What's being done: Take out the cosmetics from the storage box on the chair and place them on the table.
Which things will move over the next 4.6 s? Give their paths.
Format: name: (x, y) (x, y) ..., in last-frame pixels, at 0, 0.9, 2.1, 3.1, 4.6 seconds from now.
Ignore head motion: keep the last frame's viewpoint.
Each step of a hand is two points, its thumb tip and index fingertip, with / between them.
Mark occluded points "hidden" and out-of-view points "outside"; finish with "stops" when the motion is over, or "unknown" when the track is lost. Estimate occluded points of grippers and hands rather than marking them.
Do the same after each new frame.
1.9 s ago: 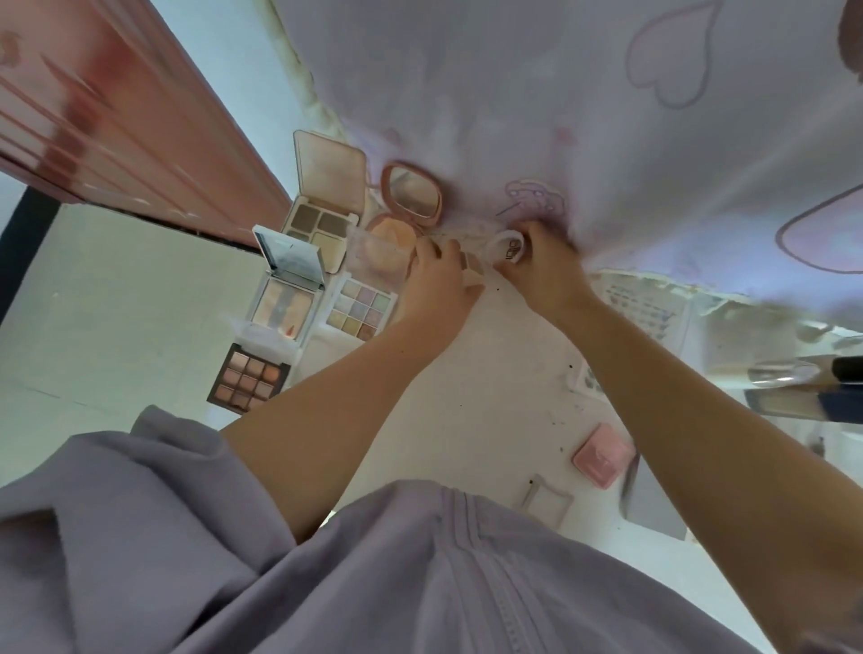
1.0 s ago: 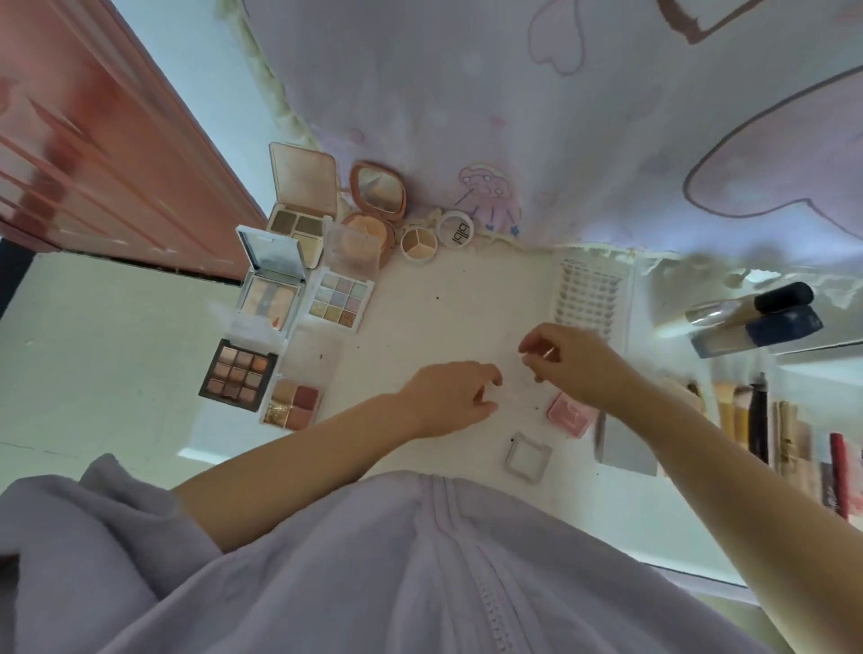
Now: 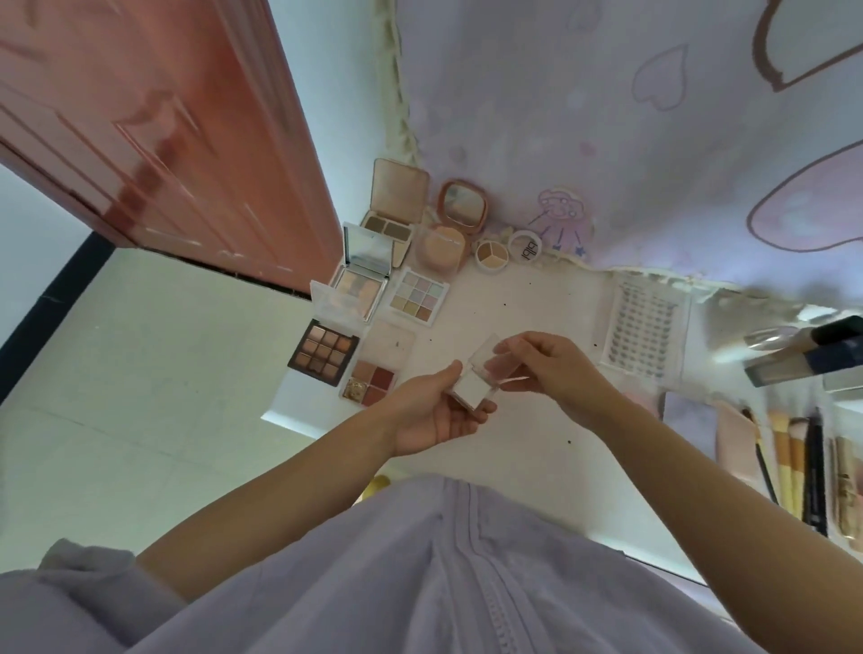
small square white compact: (472, 388) (462, 307) stops
pink blush compact: (639, 401) (639, 401) (554, 374) (509, 293) (504, 295)
false eyelash tray: (643, 330) (643, 330) (643, 330) (643, 330) (518, 391)
clear rectangular eyelash box lid: (643, 330) (643, 330) (643, 330) (643, 330) (515, 386)
left hand: (458, 361)/(491, 388) (445, 323)/(453, 319) (532, 347)/(572, 373) (503, 313)/(509, 303) (452, 384)/(462, 366)
right hand: (507, 341)/(492, 352) (496, 290)/(497, 301) (539, 379)/(544, 357) (532, 269)/(532, 270) (566, 400)/(537, 389)

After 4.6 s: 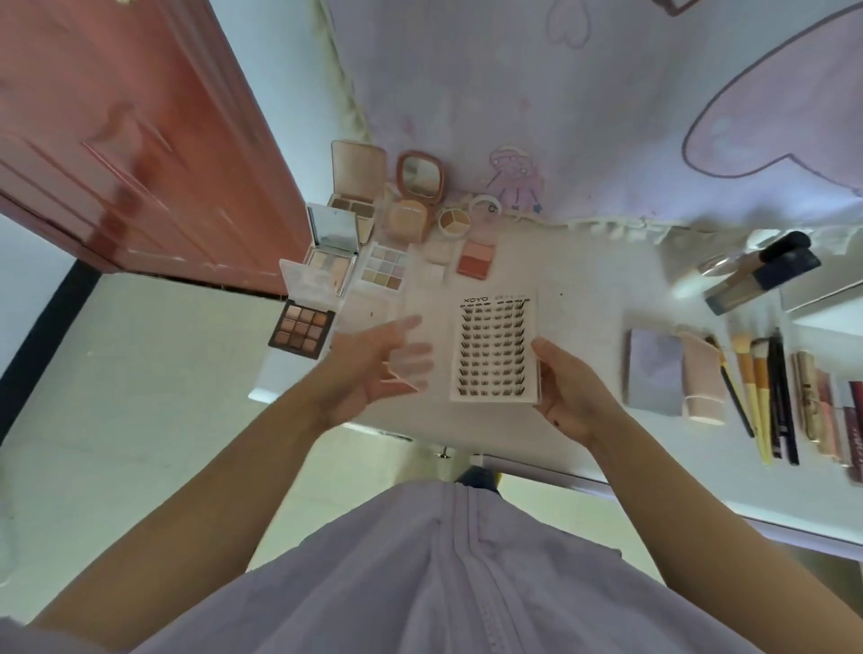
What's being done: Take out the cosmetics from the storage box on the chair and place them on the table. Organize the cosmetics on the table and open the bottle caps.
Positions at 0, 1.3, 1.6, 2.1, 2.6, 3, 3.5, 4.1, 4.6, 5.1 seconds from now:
false eyelash tray: (492, 348) (423, 335) stops
clear rectangular eyelash box lid: (492, 348) (361, 286) (339, 326) stops
silver mirrored powder compact: (654, 371) (654, 371) (644, 363) (636, 374) (579, 356) (562, 329) (568, 320) (543, 249) (536, 234) (540, 236)
left hand: (416, 334)/(427, 319) (350, 295)/(350, 266) (565, 358)/(574, 341) (621, 370)/(619, 365) (576, 324)/(578, 333) (554, 311)/(558, 302) (542, 313)/(561, 303) (511, 284)/(512, 265) (520, 260)/(521, 251) (666, 363)/(677, 363)
right hand: (531, 344)/(506, 339) (494, 351)/(503, 337) (640, 373)/(636, 365) (656, 370)/(669, 354) (582, 388)/(578, 318) (552, 338)/(543, 309) (584, 310)/(556, 300) (562, 213)/(545, 214) (549, 205)/(544, 195) (702, 361)/(703, 350)

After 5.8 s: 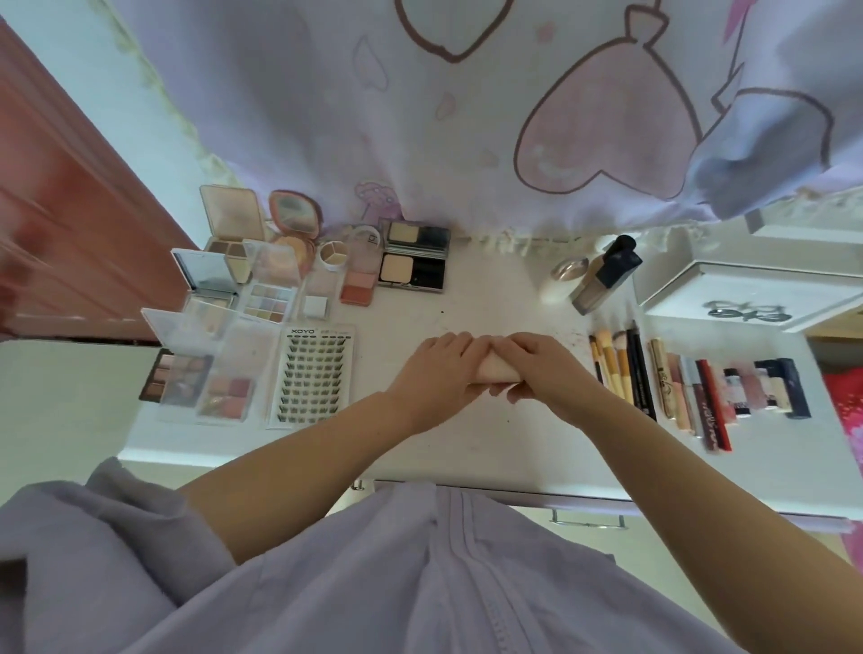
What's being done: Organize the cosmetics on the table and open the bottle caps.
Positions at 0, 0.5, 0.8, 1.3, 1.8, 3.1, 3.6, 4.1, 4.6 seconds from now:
peach cosmetic tube: (494, 368) (395, 380) (389, 354) (385, 331) (382, 310) stops
peach tube cap: (509, 370) (447, 341) (471, 325) (440, 304) hidden hidden hidden hidden hidden
white cosmetic bottle: (557, 286) (557, 286) (557, 286) (557, 286) hidden (482, 286) (463, 315) (460, 323) (459, 251)
shiny silver bottle cap: (570, 270) (570, 270) (570, 270) (570, 270) hidden (512, 275) (499, 280) (501, 293) (520, 293)
left hand: (491, 379)/(489, 340) (422, 347)/(430, 383) (381, 341)/(388, 332) unknown
right hand: (493, 336)/(483, 357) (449, 335)/(435, 329) (471, 318)/(468, 314) (447, 295)/(450, 295) (511, 263)/(505, 253) (499, 251)/(502, 282) (508, 290)/(486, 267) (502, 298)/(488, 284) (519, 279)/(520, 275)

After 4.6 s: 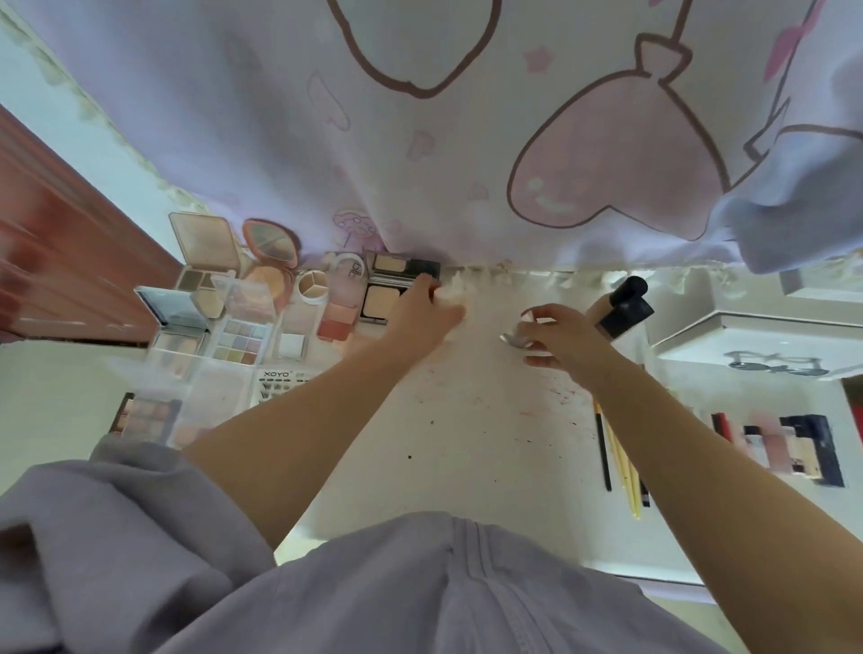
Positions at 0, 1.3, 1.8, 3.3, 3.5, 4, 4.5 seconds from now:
white cosmetic bottle: (450, 293) (463, 279) stops
shiny silver bottle cap: (518, 338) (486, 298) stops
square foundation pump bottle: hidden (592, 345) (482, 367) (469, 307) (471, 314) stops
square black bottle cap: (626, 317) (617, 326) (528, 365) (504, 319) stops
round beige foundation bottle: (599, 307) (599, 307) (599, 307) hidden hidden (634, 359) (624, 364)
black cap with applicator wand: (628, 291) (628, 291) (628, 291) (628, 291) (636, 321) (652, 388) (652, 386)
left hand: (461, 307)/(445, 293) (606, 346)/(596, 342) (514, 391)/(493, 382) (493, 288)/(470, 272) (580, 285)/(583, 261) (622, 362)/(628, 315) (609, 353)/(636, 337)
right hand: (516, 324)/(519, 317) (608, 325)/(628, 303) (513, 384)/(515, 370) (565, 281)/(562, 265) (614, 276)/(620, 258) (639, 319)/(631, 298) (655, 314)/(634, 286)

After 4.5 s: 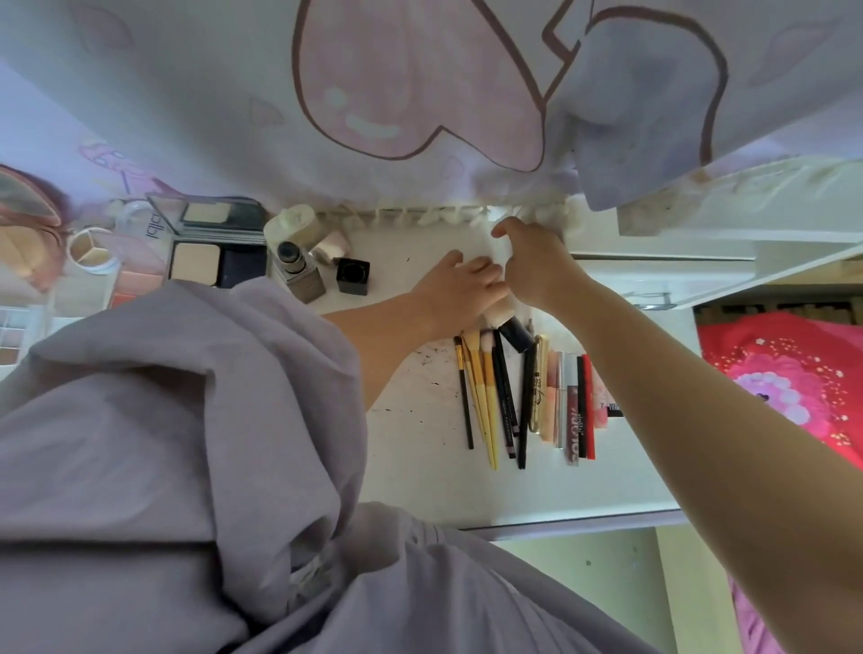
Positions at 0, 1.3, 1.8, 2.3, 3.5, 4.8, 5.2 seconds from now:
round beige foundation bottle: (495, 310) (188, 417) (179, 477) (161, 479) (411, 269) (377, 322) (368, 318)
black cap with applicator wand: (516, 334) (281, 337) (282, 421) (265, 434) (464, 272) (469, 263) (531, 241)
left hand: (475, 302)/(503, 281) (227, 404)/(232, 414) (203, 486)/(234, 449) (189, 488)/(222, 445) (426, 277)/(411, 256) (396, 341)/(386, 295) (389, 333)/(380, 295)
right hand: (516, 256)/(496, 224) (277, 350)/(262, 338) (246, 416)/(277, 434) (205, 440)/(238, 432) (461, 279)/(459, 256) (464, 276)/(426, 248) (526, 261)/(495, 235)

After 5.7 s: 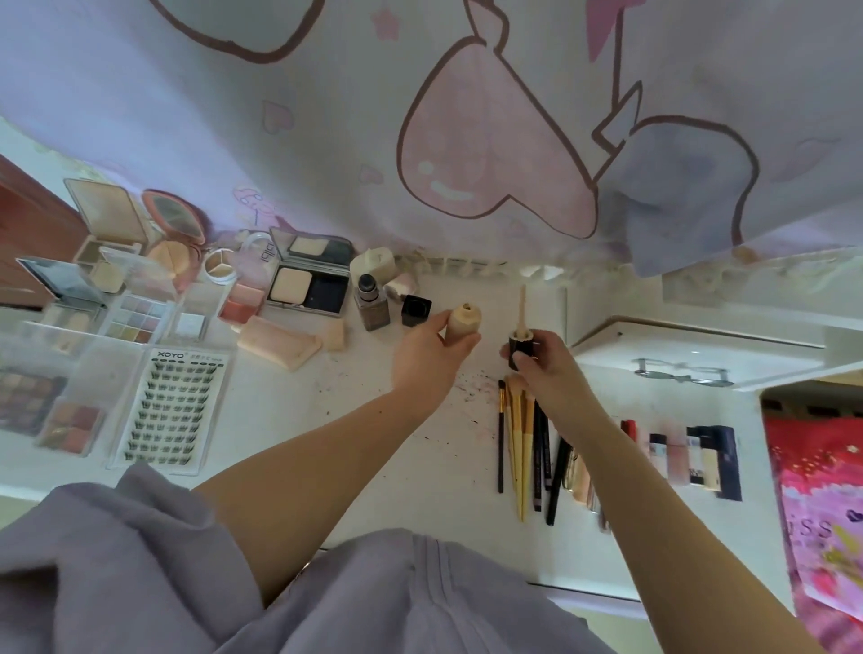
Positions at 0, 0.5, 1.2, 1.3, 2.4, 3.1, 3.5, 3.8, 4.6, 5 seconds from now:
round beige foundation bottle: (462, 322) (464, 297) stops
black cap with applicator wand: (522, 349) (504, 307) stops
thin black brush with gold ferrule: (500, 436) (500, 436) (494, 432) (480, 431) (248, 407) stops
slim yellow makeup brush: (512, 438) (512, 438) (511, 428) (508, 420) (285, 427) stops
yellow brush with tan bristles: (518, 442) (518, 442) (518, 442) (518, 442) (518, 442) (506, 428) (374, 436) (286, 444) (297, 424) (297, 424)
yellow brush with dark-tipped bristles: (527, 442) (527, 442) (527, 442) (527, 442) (527, 442) (535, 439) (424, 428) (336, 429) stops
slim black makeup pencil: (538, 452) (538, 452) (538, 452) (538, 452) (538, 452) (538, 452) (538, 452) (538, 452) (545, 451) (520, 416)
left hand: (475, 330)/(462, 311) (472, 305)/(459, 286) (490, 414)/(485, 419) (481, 416)/(471, 423) (314, 397)/(294, 398) (515, 396)/(504, 397) (388, 399)/(368, 408) (312, 402)/(290, 412) (544, 418)/(526, 413) (523, 408)/(516, 400)
right hand: (515, 353)/(516, 334) (498, 317)/(504, 299) (521, 417)/(522, 416) (514, 420)/(521, 417) (364, 401)/(370, 414) (536, 410)/(548, 429) (418, 405)/(436, 420) (331, 406)/(346, 417) (571, 397)/(566, 409) (525, 378)/(543, 410)

